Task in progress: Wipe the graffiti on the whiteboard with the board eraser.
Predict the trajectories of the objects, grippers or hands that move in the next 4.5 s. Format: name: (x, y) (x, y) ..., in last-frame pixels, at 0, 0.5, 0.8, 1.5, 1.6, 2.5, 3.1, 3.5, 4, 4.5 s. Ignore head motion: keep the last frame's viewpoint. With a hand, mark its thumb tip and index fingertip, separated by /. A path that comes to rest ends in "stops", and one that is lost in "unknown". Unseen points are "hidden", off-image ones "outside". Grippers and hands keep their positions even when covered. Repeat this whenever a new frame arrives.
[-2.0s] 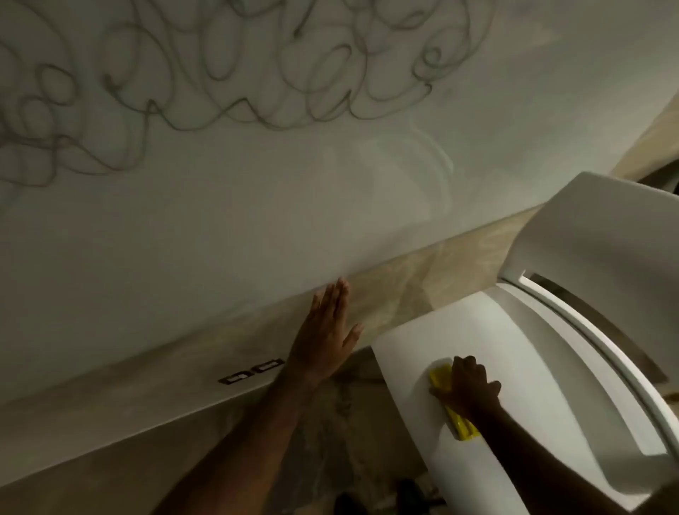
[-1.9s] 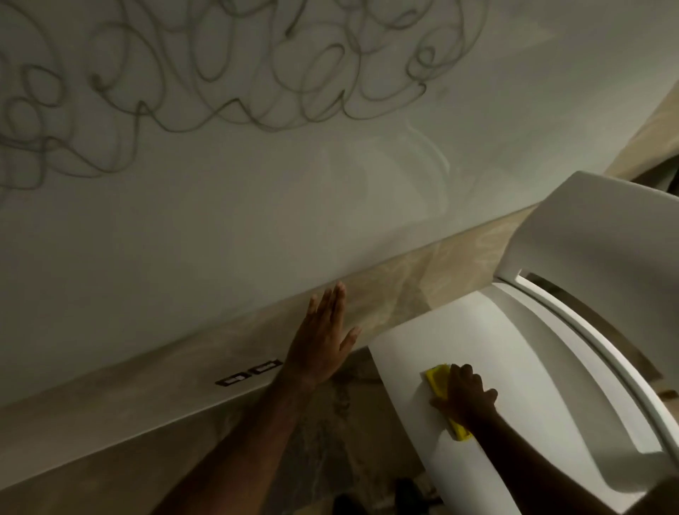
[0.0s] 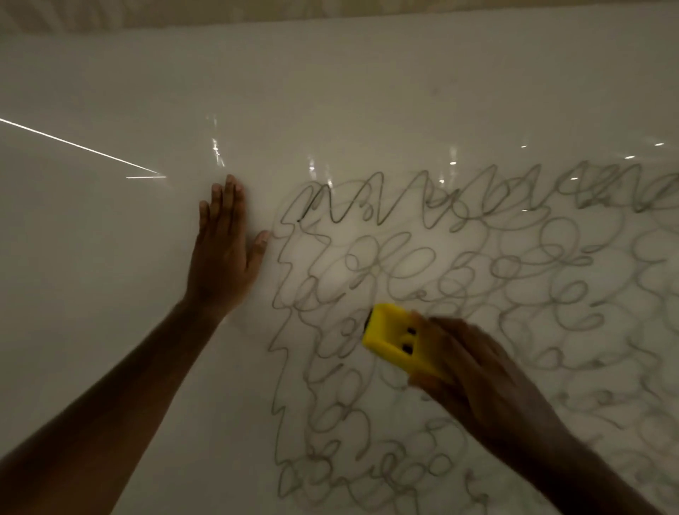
yellow board eraser: hidden (330, 171) (297, 211) (288, 217) (296, 241) (324, 234) (329, 263) (308, 277) (332, 200) (365, 194)

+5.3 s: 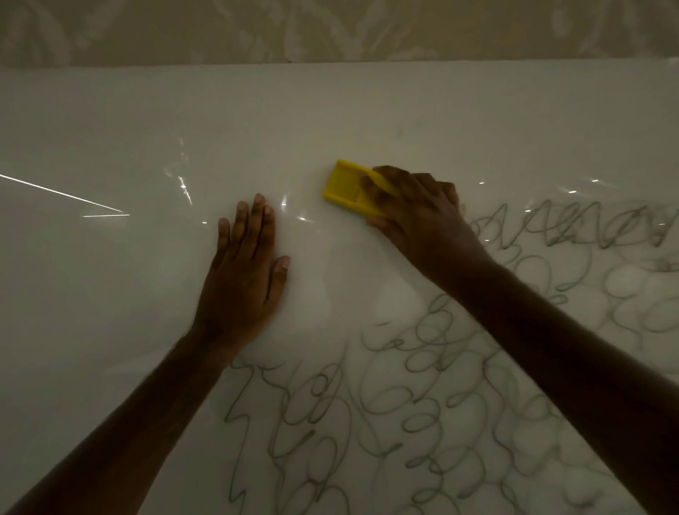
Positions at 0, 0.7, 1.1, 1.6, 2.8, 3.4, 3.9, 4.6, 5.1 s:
yellow board eraser: (365, 192) (373, 195) (391, 300) (381, 259) (445, 213) (472, 195) (494, 251) (534, 256) (525, 292)
left hand: (280, 253)/(261, 207) (285, 253)/(268, 207) (290, 252)/(274, 206) (321, 247)/(307, 202) (352, 244)/(336, 198) (378, 244)/(363, 197) (396, 245)/(382, 198) (409, 246)/(390, 198) (424, 245)/(403, 198)
right hand: (371, 217)/(368, 175) (381, 218)/(379, 175) (404, 316)/(392, 281) (395, 285)/(390, 248) (451, 245)/(453, 203) (478, 221)/(481, 178) (510, 269)/(504, 233) (550, 274)/(544, 235) (539, 315)/(532, 278)

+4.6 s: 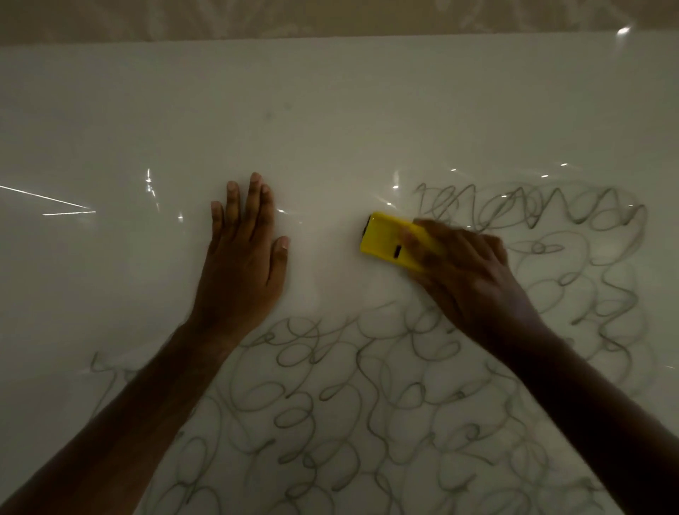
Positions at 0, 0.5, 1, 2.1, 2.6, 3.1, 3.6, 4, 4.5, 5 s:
yellow board eraser: (402, 243) (393, 281) (397, 224) (447, 181) (470, 223) (447, 259) (507, 182) (541, 225) (489, 266) (512, 222)
left hand: (280, 236)/(260, 187) (297, 235)/(273, 186) (325, 227)/(304, 180) (351, 224)/(340, 174) (354, 225)/(344, 174) (358, 223)/(347, 174) (365, 225)/(349, 174) (366, 225)/(349, 174) (369, 224)/(354, 171) (391, 217)/(375, 167)
right hand: (417, 261)/(411, 221) (407, 304)/(399, 266) (409, 257)/(407, 215) (458, 206)/(462, 163) (487, 242)/(490, 200) (458, 286)/(459, 243) (517, 216)/(522, 173) (561, 246)/(564, 203) (503, 291)/(501, 250) (527, 256)/(528, 212)

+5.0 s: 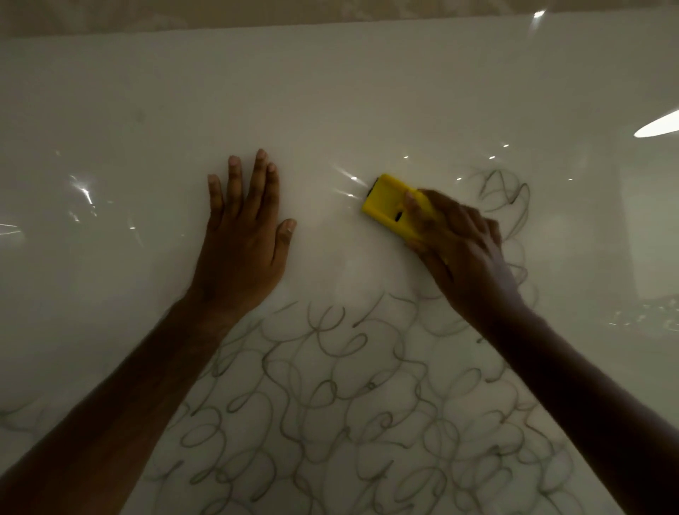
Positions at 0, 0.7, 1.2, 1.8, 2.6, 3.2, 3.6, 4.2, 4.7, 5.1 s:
yellow board eraser: (402, 210) (443, 214) (492, 164) (523, 163) (483, 234) (487, 247) (499, 307) (437, 323) (376, 340) (352, 262)
left hand: (287, 216)/(264, 165) (327, 217)/(310, 164) (332, 217)/(317, 164) (337, 217)/(325, 165) (340, 218)/(328, 166) (340, 221)/(329, 169) (329, 228)/(314, 175) (260, 240)/(241, 187) (245, 251)/(226, 195) (241, 254)/(221, 199)
right hand: (417, 243)/(416, 200) (458, 241)/(457, 200) (500, 192)/(504, 153) (527, 189)/(535, 148) (499, 266)/(495, 229) (496, 281)/(498, 242) (509, 329)/(508, 289) (453, 341)/(444, 305) (401, 362)/(381, 328) (368, 288)/(363, 249)

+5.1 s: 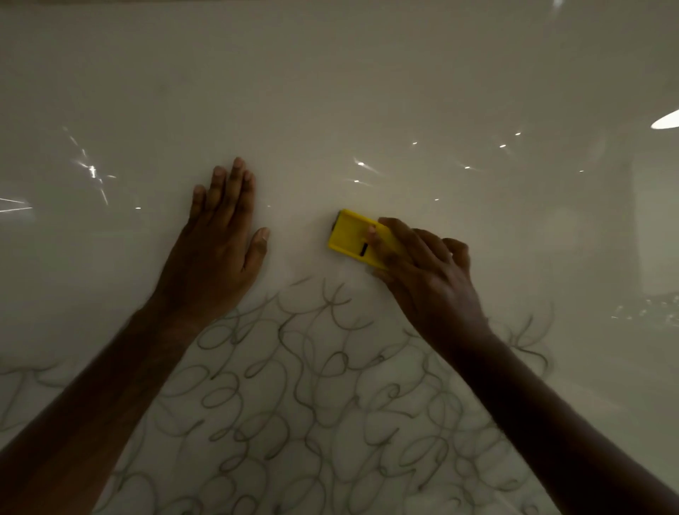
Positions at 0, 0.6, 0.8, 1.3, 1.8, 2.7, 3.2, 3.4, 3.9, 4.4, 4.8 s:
yellow board eraser: (367, 240) (353, 244) (318, 283) (301, 262) (297, 281) (194, 309) (160, 287) (179, 345) (134, 311) (101, 319) (111, 353)
left hand: (260, 228)/(241, 174) (224, 247)/(208, 193) (220, 248)/(204, 194) (201, 253)/(182, 199) (153, 247)/(123, 194) (95, 264)/(63, 209) (81, 269)/(60, 214) (65, 275)/(48, 220) (47, 280)/(21, 225) outside outside
right hand: (382, 266)/(379, 227) (369, 270)/(364, 229) (336, 308)/(324, 270) (316, 291)/(309, 251) (314, 307)/(305, 267) (222, 338)/(199, 302) (182, 309)/(163, 272) (207, 364)/(171, 334) (159, 341)/(132, 305) (125, 336)/(101, 303) (134, 372)/(108, 342)

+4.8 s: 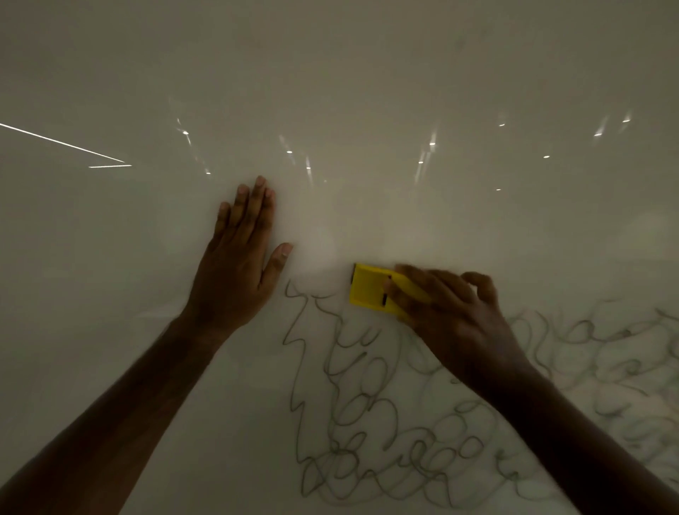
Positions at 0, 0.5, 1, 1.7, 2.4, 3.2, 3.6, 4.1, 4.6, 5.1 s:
yellow board eraser: (390, 291) (357, 326) (326, 326) (335, 324) (360, 295) (399, 336) (454, 293) (504, 314) (519, 357) (541, 341)
left hand: (283, 240)/(262, 190) (266, 250)/(247, 201) (255, 253)/(233, 206) (253, 253)/(233, 207) (253, 255)/(230, 210) (329, 257)/(307, 211) (348, 253)/(333, 206) (387, 252)/(372, 203) (418, 255)/(405, 203) (448, 261)/(437, 207)
right hand: (409, 311)/(392, 280) (380, 338)/(357, 308) (352, 346)/(324, 315) (356, 344)/(332, 310) (378, 319)/(366, 283) (418, 358)/(404, 327) (471, 317)/(465, 283) (520, 333)/(508, 299) (544, 377)/(525, 346) (567, 366)/(557, 333)

